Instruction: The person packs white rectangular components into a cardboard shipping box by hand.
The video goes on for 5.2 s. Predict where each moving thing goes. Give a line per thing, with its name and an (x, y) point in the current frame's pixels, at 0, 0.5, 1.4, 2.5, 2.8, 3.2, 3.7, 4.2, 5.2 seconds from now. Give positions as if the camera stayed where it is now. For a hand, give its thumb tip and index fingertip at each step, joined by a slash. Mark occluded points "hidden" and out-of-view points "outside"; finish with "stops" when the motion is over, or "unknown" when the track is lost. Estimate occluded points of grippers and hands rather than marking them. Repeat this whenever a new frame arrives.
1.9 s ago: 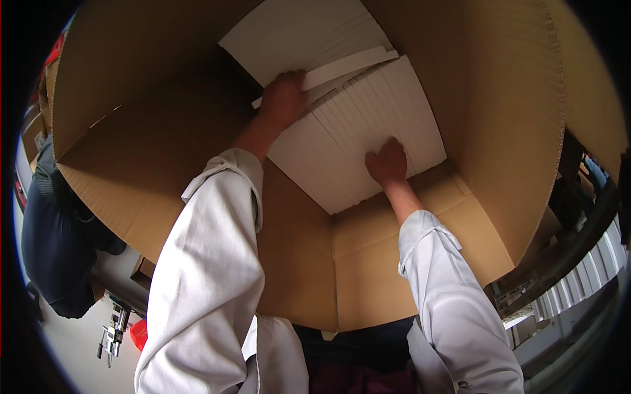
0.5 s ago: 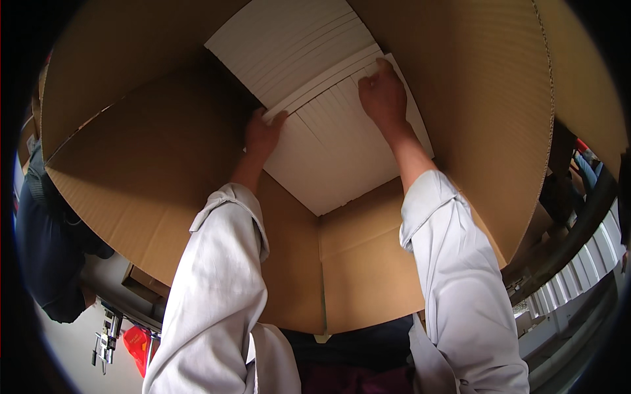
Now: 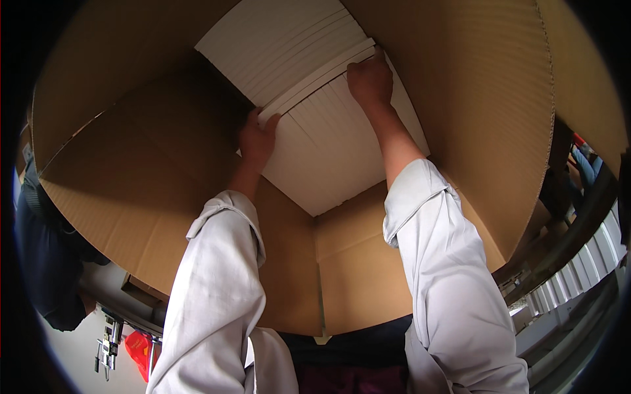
left hand: (276, 115)/(258, 109) (277, 112)/(263, 105) (272, 110)/(259, 104) (357, 173)/(346, 156) (373, 190)/(362, 171) (359, 220)/(348, 192) (569, 246)/(529, 188) (598, 196)/(556, 159) (574, 232)/(552, 184)
right hand: (353, 66)/(380, 48) (360, 79)/(378, 59) (324, 65)/(341, 50) (356, 177)/(362, 169) (366, 183)/(368, 180) (377, 234)/(385, 211) (534, 307)/(538, 296) (546, 276)/(544, 258) (544, 265)/(539, 254)

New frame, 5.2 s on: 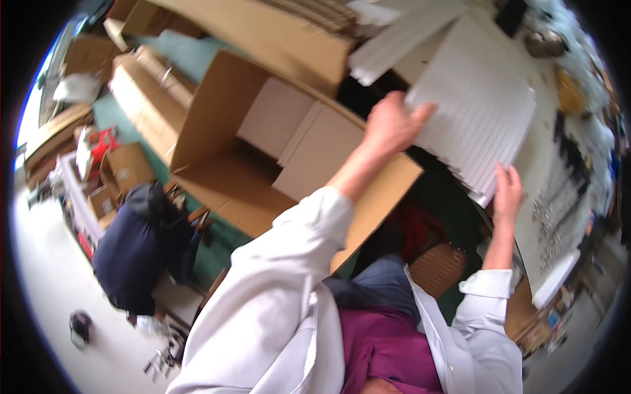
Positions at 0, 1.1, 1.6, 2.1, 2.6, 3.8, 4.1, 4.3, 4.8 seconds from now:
batch of long white boxes: (471, 110) (465, 126) (465, 150) (271, 146) (267, 139) (255, 130) (259, 130) stops
left hand: (425, 107)/(395, 101) (453, 132)/(430, 129) (393, 230)/(358, 195) (241, 219)/(214, 212) (248, 159)/(233, 156) (242, 135)/(234, 128) (244, 129)/(238, 123) (245, 124)/(237, 124) (242, 120)/(232, 122)
right hand: (496, 163)/(497, 162) (502, 152)/(497, 158) (488, 199)/(481, 186) (328, 153)/(323, 152) (311, 143)/(307, 149) (285, 135)/(290, 145) (287, 139)/(292, 151) stops

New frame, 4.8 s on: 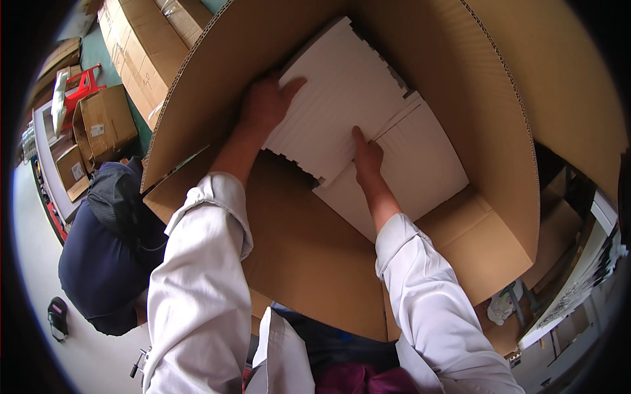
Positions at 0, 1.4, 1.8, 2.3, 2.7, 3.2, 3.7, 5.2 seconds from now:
batch of long white boxes: (333, 103) (349, 103) (342, 107) (342, 107) (342, 107) (342, 107) (342, 107) (328, 100)
long slim white box: hidden (314, 79) (310, 74) (383, 175) (381, 183) stops
long slim white box: hidden hidden hidden (302, 76) (305, 73) (355, 118) (375, 135) (381, 146)
left hand: (305, 81)/(282, 77) (335, 127)/(318, 108) (295, 94)/(290, 86) (360, 189)/(358, 177) (313, 88)/(298, 75) (343, 136)/(334, 121) (366, 166)/(356, 149) (257, 108)/(270, 108)
right hand: (355, 127)/(357, 143) (404, 156)/(422, 162) (409, 168)/(431, 174) (430, 143)/(437, 149) (412, 129)/(425, 129) (412, 129)/(424, 127) (413, 116)/(396, 124) (383, 109)/(397, 111)

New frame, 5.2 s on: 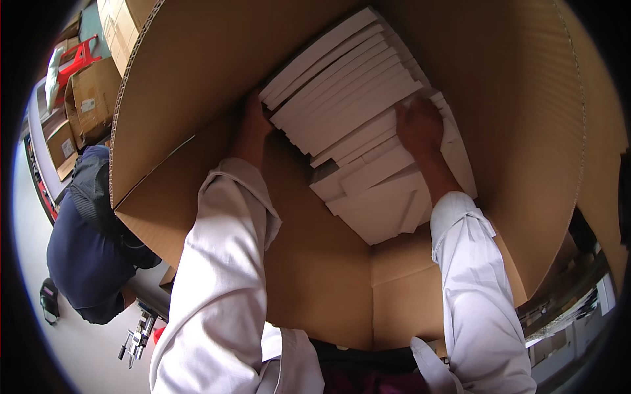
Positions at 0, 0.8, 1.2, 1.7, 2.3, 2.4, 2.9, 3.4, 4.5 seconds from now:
batch of long white boxes: (340, 89) (348, 84) (341, 85) (353, 91) (367, 90) (348, 86) (344, 87) (349, 83) (344, 89)
left hand: (258, 87)/(272, 88) (268, 83)/(269, 89) (266, 87)/(267, 91) (275, 105)/(279, 111) (296, 101)/(308, 100) (278, 102)/(282, 95) (288, 125)/(277, 128) (291, 115)/(297, 122) (288, 113)/(299, 112)
right hand: (400, 105)/(415, 110) (399, 104)/(414, 109) (400, 105)/(415, 109) (401, 105)/(415, 108) (417, 109)/(429, 107) (396, 98)/(410, 96) (409, 91)/(422, 87) (410, 83)/(419, 71) (403, 76)/(428, 62)

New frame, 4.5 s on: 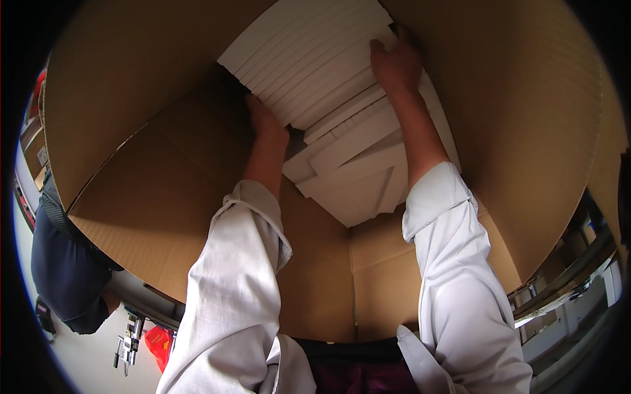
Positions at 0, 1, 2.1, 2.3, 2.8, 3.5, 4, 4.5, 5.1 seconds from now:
batch of long white boxes: (308, 57) (320, 53) stops
long slim white box: (355, 168) (355, 168) (355, 168) (377, 157) (371, 154) (364, 142) (370, 111) (362, 102) (356, 93)
long slim white box: (362, 136) (362, 136) (366, 132) (370, 121) (368, 129) (355, 130) (356, 99) (346, 89) (342, 81)
left hand: (250, 90)/(263, 89) (260, 112)/(271, 115) (366, 145)/(353, 123) (360, 154)/(349, 129) (347, 161)/(342, 134) (341, 166)/(336, 144) (325, 145)/(318, 121) (317, 132)/(312, 106) (316, 125)/(307, 106)
right hand: (376, 43)/(404, 28) (386, 75)/(391, 75) (395, 85)/(395, 80) (408, 130)/(410, 135) (365, 152)/(369, 159) (362, 137)/(373, 141) (354, 115)/(375, 106) (346, 96)/(357, 101) (386, 81)/(397, 67)

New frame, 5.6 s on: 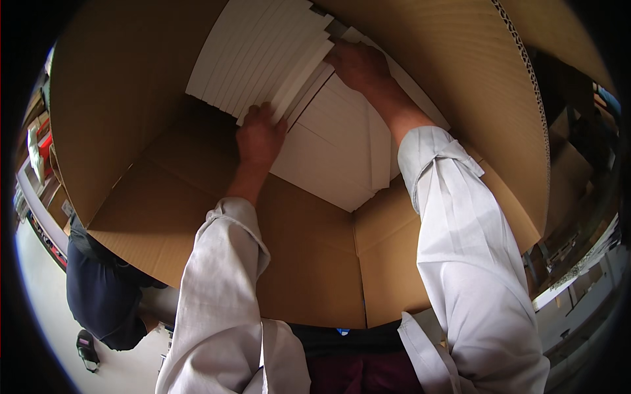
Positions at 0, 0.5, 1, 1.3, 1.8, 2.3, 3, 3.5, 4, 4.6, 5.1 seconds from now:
batch of long white boxes: (256, 54) (256, 54) (256, 54) (256, 54) (244, 80) (275, 61) (249, 65) (244, 63) (241, 63) (239, 61) (238, 71)
long slim white box: (301, 81) (303, 80) (290, 91) (294, 89) (281, 96) (290, 88) (290, 88) hidden hidden hidden hidden
long slim white box: (294, 75) (297, 74) (290, 85) (293, 83) (287, 89) (283, 84) (283, 84) hidden hidden hidden hidden
left hand: (282, 120)/(268, 109) (285, 115)/(272, 101) (248, 131)/(239, 143) (247, 128)/(259, 135) (234, 124)/(238, 123) (253, 102)/(267, 108) (234, 103)/(248, 107) (244, 104)/(259, 116) (208, 96)/(221, 98) (198, 91)/(214, 87) (206, 99)/(221, 94)
right hand: (326, 58)/(334, 52) (324, 61)/(336, 46) (329, 56)/(344, 37) (332, 55)/(348, 35) (301, 93)/(304, 62) unknown

